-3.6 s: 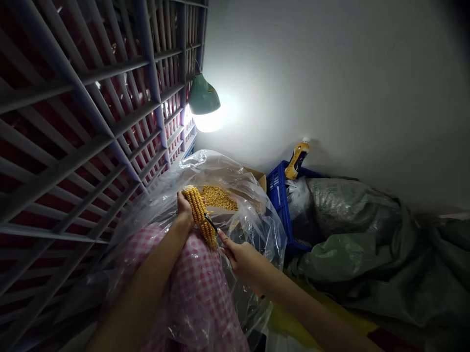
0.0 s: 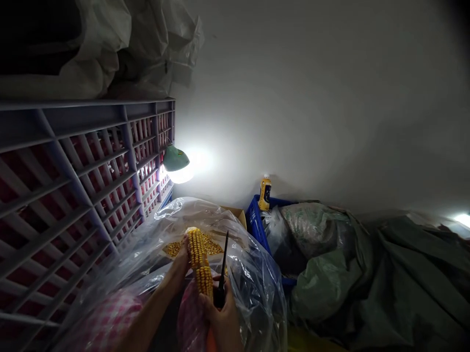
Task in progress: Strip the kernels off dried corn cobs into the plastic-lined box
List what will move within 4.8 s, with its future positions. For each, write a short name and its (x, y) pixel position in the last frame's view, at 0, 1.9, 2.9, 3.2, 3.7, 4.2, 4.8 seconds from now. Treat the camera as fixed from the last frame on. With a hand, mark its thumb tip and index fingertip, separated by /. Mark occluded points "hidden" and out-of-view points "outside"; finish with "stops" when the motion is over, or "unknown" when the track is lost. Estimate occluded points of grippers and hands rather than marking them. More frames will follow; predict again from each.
dried yellow corn cob: (201, 264) (209, 260) (211, 259) (205, 262) (204, 263) (201, 265) (200, 267)
left hand: (191, 234)/(202, 245) (210, 242)/(211, 256) (208, 241)/(209, 253) (203, 235)/(205, 250) (195, 238)/(199, 240) (194, 234)/(199, 244) (206, 251)/(202, 248)
right hand: (202, 293)/(212, 277) (203, 286)/(213, 263) (202, 288)/(213, 264) (199, 294)/(206, 272) (199, 291)/(209, 268) (197, 296)/(208, 269) (197, 295)/(204, 270)

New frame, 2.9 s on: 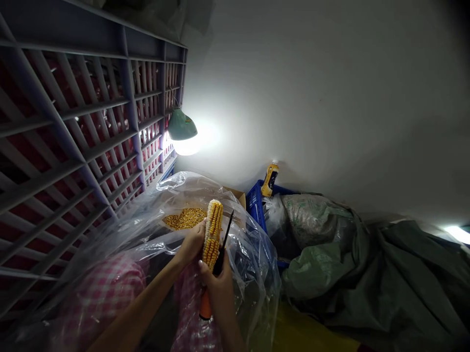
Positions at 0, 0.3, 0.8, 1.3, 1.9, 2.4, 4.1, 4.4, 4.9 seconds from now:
dried yellow corn cob: (212, 236) (206, 238) (205, 238) (202, 239) (200, 242) (202, 240) (204, 223) (213, 218) (224, 227)
black and orange screwdriver: (218, 264) (215, 265) (216, 264) (213, 266) (211, 266) (212, 264) hidden (277, 211) (277, 211)
left hand: (212, 218)/(211, 229) (206, 211)/(206, 225) (197, 213)/(201, 215) (196, 209)/(200, 219) (209, 228)/(203, 224) (203, 225)/(205, 234) (199, 203)/(207, 212) (209, 201)/(212, 205) (193, 192)/(198, 195)
right hand: (202, 262)/(214, 241) (199, 266)/(207, 247) (199, 264)/(209, 243) (196, 268)/(208, 244) (196, 267)/(205, 244) (196, 265)/(208, 241) (273, 205)/(273, 201) (234, 222)/(229, 213) (219, 232)/(217, 224)

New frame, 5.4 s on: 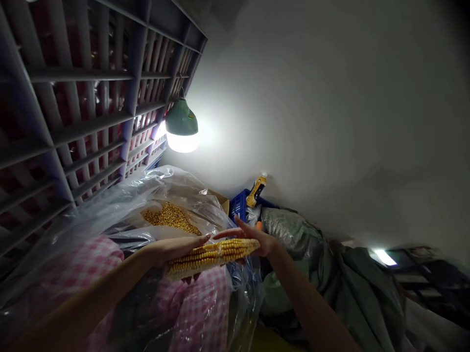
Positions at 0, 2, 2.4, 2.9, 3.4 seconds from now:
dried yellow corn cob: (213, 256) (198, 231) (189, 221) (192, 227) (196, 226)
left hand: (212, 233)/(209, 262) (202, 205)/(206, 230) (191, 198)/(201, 213) (191, 205)/(202, 222) (196, 207)/(204, 221)

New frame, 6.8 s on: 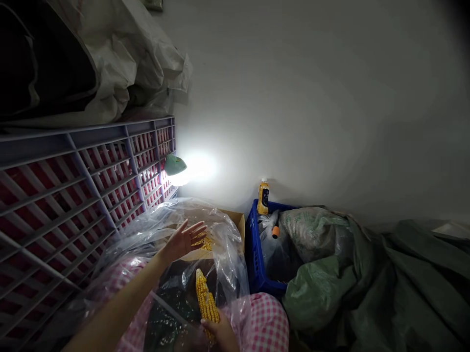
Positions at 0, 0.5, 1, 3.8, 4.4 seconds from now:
dried yellow corn cob: (207, 306) (204, 312) (202, 313) (199, 310) (203, 296)
left hand: (191, 222)/(203, 224) (193, 288)/(193, 290) (196, 297)/(193, 293) (199, 329)/(192, 341) (193, 326)/(194, 329)
right hand: (205, 323)/(204, 311) (201, 333)/(201, 317) (199, 336)/(199, 317) (194, 326)/(197, 316) (204, 309)/(201, 302)

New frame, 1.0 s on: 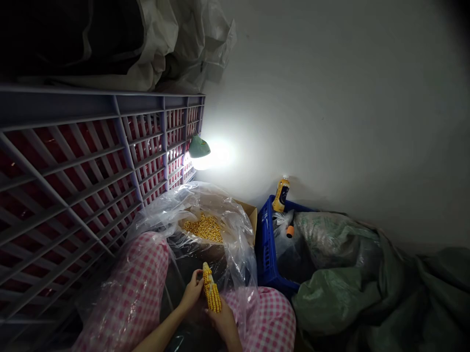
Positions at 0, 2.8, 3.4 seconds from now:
dried yellow corn cob: (212, 292) (210, 289) (216, 278)
left hand: (207, 277)/(204, 273) (210, 306)/(202, 315) (207, 304)/(205, 306)
right hand: (209, 312)/(209, 295) (204, 303)/(207, 294) (218, 290)/(213, 283)

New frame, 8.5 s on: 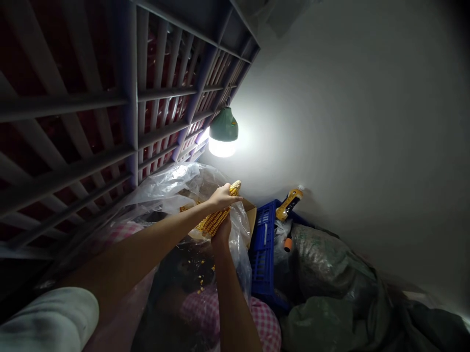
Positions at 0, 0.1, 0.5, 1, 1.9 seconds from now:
left hand: (241, 198)/(232, 194) (241, 198)/(231, 195) (240, 196)/(231, 192) (241, 200)/(231, 197) (249, 190)/(238, 191)

